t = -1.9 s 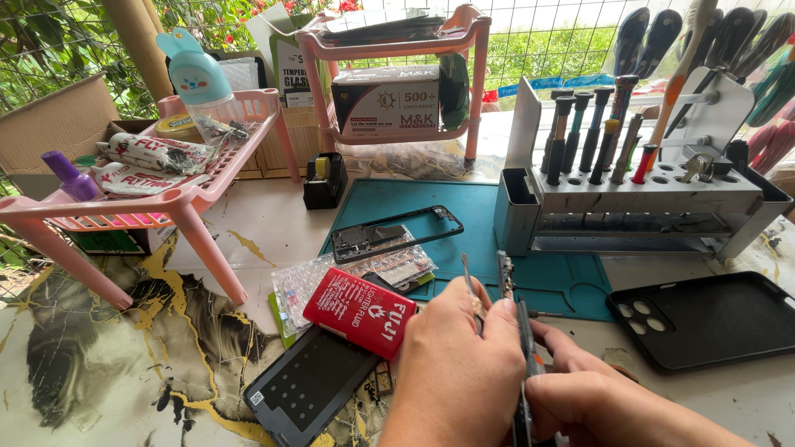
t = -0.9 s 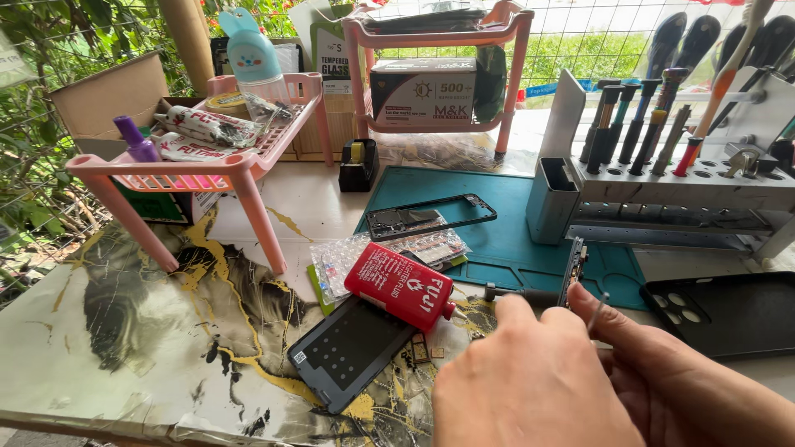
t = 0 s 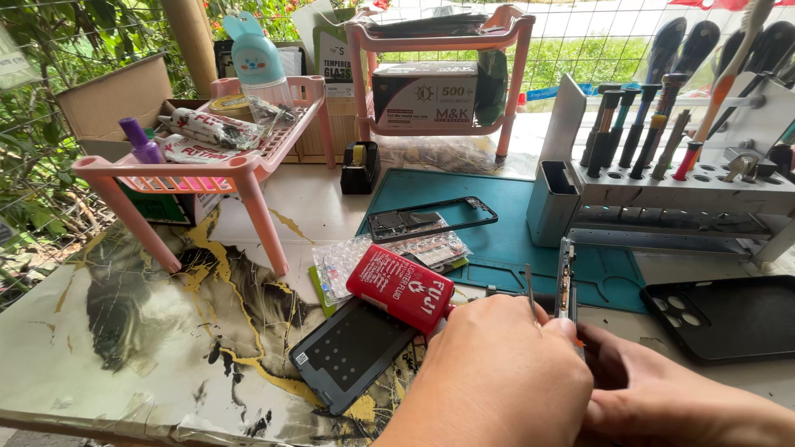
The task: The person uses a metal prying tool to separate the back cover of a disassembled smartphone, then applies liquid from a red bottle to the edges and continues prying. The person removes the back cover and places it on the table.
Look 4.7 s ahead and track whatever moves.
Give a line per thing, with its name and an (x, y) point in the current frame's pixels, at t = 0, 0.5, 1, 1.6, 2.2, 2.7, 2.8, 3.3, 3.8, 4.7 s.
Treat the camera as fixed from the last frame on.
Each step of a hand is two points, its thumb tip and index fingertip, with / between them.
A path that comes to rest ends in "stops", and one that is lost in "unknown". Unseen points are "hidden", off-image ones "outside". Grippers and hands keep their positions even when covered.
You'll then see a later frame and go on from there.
disassembled smartphone body: (566, 310) (549, 340) (602, 344) (589, 408) (565, 303) (524, 301) (523, 319) (529, 324) (530, 338) (560, 330)
flat black phone battery: (574, 310) (558, 327) (619, 353) (607, 332) (593, 306) (555, 301) (554, 326) (559, 341) (560, 360) (577, 341)
metal prying tool: (530, 296) (505, 300) (434, 281) (400, 364) stops
left hand: (563, 317)/(542, 346) (545, 318)/(536, 351) (467, 316)/(466, 360) (562, 340)/(471, 291) (606, 414)/(541, 295) (551, 423)/(525, 315) (548, 435)/(526, 313) (509, 426)/(498, 292) (508, 430)/(497, 316) (587, 410)/(589, 339)
right hand: (571, 376)/(532, 326) (559, 412)/(511, 330) (618, 406)/(553, 338) (638, 443)/(565, 347) (627, 411)/(541, 325) (563, 375)/(522, 309) (561, 380)/(521, 314) (549, 379)/(513, 320) (546, 371)/(512, 320) (614, 375)/(576, 327)

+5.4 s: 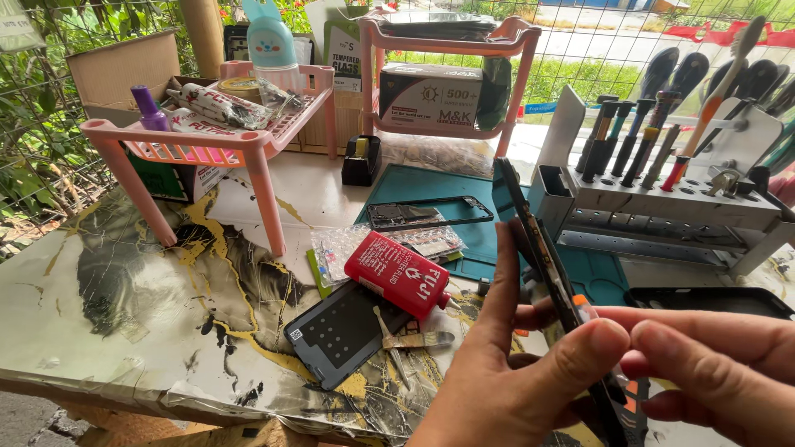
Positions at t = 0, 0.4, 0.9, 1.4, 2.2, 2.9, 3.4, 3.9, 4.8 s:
disassembled smartphone body: (554, 296) (573, 277) (567, 302) (562, 281) (553, 331) (515, 292) (532, 262) (574, 264) (557, 286)
flat black phone battery: hidden hidden hidden (574, 291) (566, 333) (529, 298) (551, 270) (594, 280) (581, 303)
left hand: (594, 328)/(506, 234) (627, 301)/(511, 214) (609, 303)/(497, 253) (562, 244)/(588, 279) (565, 313)/(577, 332) (523, 288)/(538, 297) (551, 272)/(565, 258) (609, 293)/(608, 258) (580, 339)/(540, 272)
right hand: (656, 340)/(633, 329) (649, 333)/(656, 308) (677, 359)/(663, 328) (703, 345)/(664, 321) (602, 399)/(580, 356) (533, 342)/(508, 301) (561, 339)/(548, 265) (594, 348)/(599, 241) (583, 387)/(572, 245)

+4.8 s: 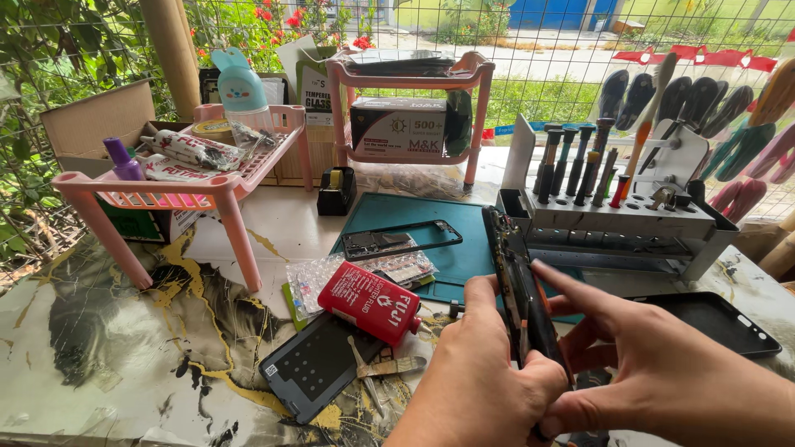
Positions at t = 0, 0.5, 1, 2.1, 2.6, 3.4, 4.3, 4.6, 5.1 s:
disassembled smartphone body: (519, 310) (518, 312) (520, 317) (518, 288) (529, 283) (503, 300) (468, 368) (487, 366) (484, 361)
flat black phone battery: (542, 325) (532, 329) (533, 342) (529, 308) (541, 321) (529, 339) (549, 379) (581, 383) (566, 307)
clear plastic film with orange tabs: hidden hidden hidden hidden hidden hidden (476, 384) (504, 385) (490, 371)
left hand: (539, 362)/(503, 298) (564, 393)/(467, 300) (558, 383)/(477, 306) (533, 323)/(499, 324) (562, 347)/(494, 319) (519, 351)/(498, 317) (478, 301)/(460, 291) (481, 303)/(446, 302) (414, 255)/(452, 284)
right hand: (548, 409)/(534, 269) (564, 440)/(509, 346) (539, 415)/(512, 328) (536, 405)/(518, 336) (551, 431)/(520, 357) (573, 432)/(539, 374) (546, 333)/(534, 334) (537, 273)/(532, 311) (526, 329)/(594, 268)

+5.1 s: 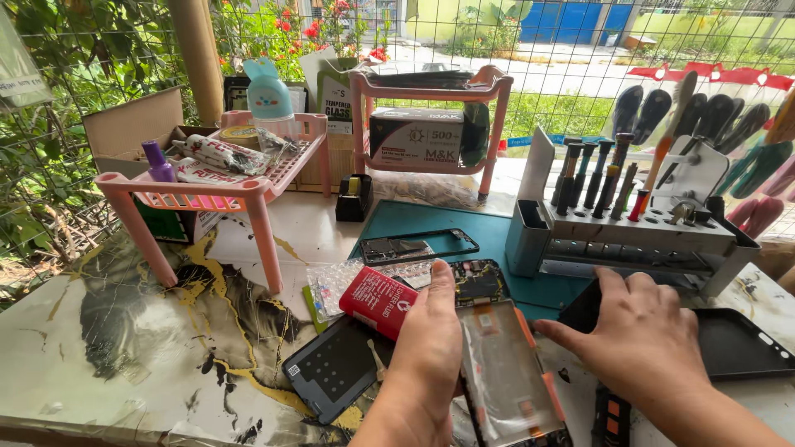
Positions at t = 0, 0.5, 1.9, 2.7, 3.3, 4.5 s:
disassembled smartphone body: (503, 360) (511, 338) (506, 373) (468, 347) (497, 369) (473, 302)
flat black phone battery: (584, 310) hidden (640, 345) stops
clear plastic film with orange tabs: (509, 370) (523, 354) (516, 390) (485, 392) (501, 372) (514, 309)
left hand: (437, 255)/(471, 285) (504, 262)/(499, 272) (462, 268)/(464, 300) (456, 278)/(443, 302) (461, 275)/(469, 292) (490, 323)/(456, 307)
right hand: (542, 332)/(610, 273) (533, 295)/(534, 294) (499, 347)/(504, 294) (479, 359)/(472, 351) (531, 327)/(530, 325) (490, 356)/(503, 354)

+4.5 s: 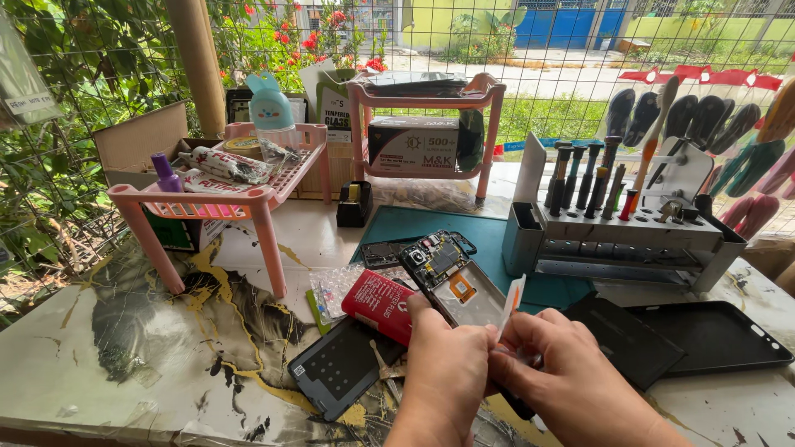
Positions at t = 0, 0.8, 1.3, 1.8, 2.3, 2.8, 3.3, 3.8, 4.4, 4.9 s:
disassembled smartphone body: (470, 304) (484, 330) (476, 320) (453, 317) (451, 326) (465, 335) (470, 347) (474, 348) (521, 331) (558, 329)
clear plastic film with orange tabs: (511, 310) (518, 329) (539, 309) (472, 324) (499, 324) (533, 295) (514, 338) (551, 313) hidden hidden
left hand: (487, 324)/(454, 309) (468, 302)/(459, 303) (457, 295)/(444, 296) (438, 294)/(417, 292) (444, 318)/(421, 311) (445, 311)/(427, 320) (450, 321)/(433, 317) (455, 324)/(457, 305) (499, 310)/(459, 275) (542, 371)/(541, 373)
right hand: (488, 357)/(500, 355) (524, 324)/(502, 342) (604, 287)/(531, 326) (465, 383)/(488, 288) (500, 335)/(527, 359) (531, 293)/(520, 316) (530, 334)/(504, 339) (571, 322)/(552, 287) (565, 269)/(510, 265) (586, 282)/(527, 302)

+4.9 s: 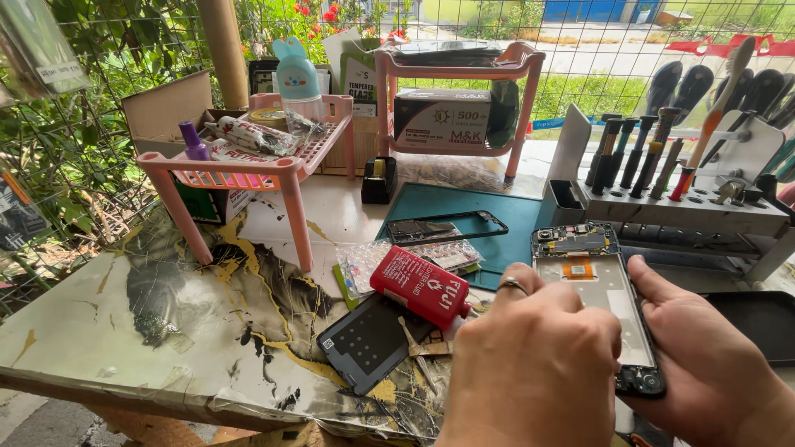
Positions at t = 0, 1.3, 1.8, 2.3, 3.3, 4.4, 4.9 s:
disassembled smartphone body: (596, 308) (602, 356) (597, 357) (566, 360) (529, 368) (556, 364) (553, 368)
left hand: (588, 349)/(586, 350) (627, 415)/(611, 406) outside/(593, 436) outside (530, 440)/(517, 428) (554, 433)/(549, 427) (554, 409)/(546, 393)
right hand: (631, 260)/(563, 279) (632, 304)/(542, 337) (630, 286)/(533, 323) (628, 282)/(505, 320) (580, 315)/(497, 327) (611, 314)/(513, 317) (612, 316)/(542, 323)

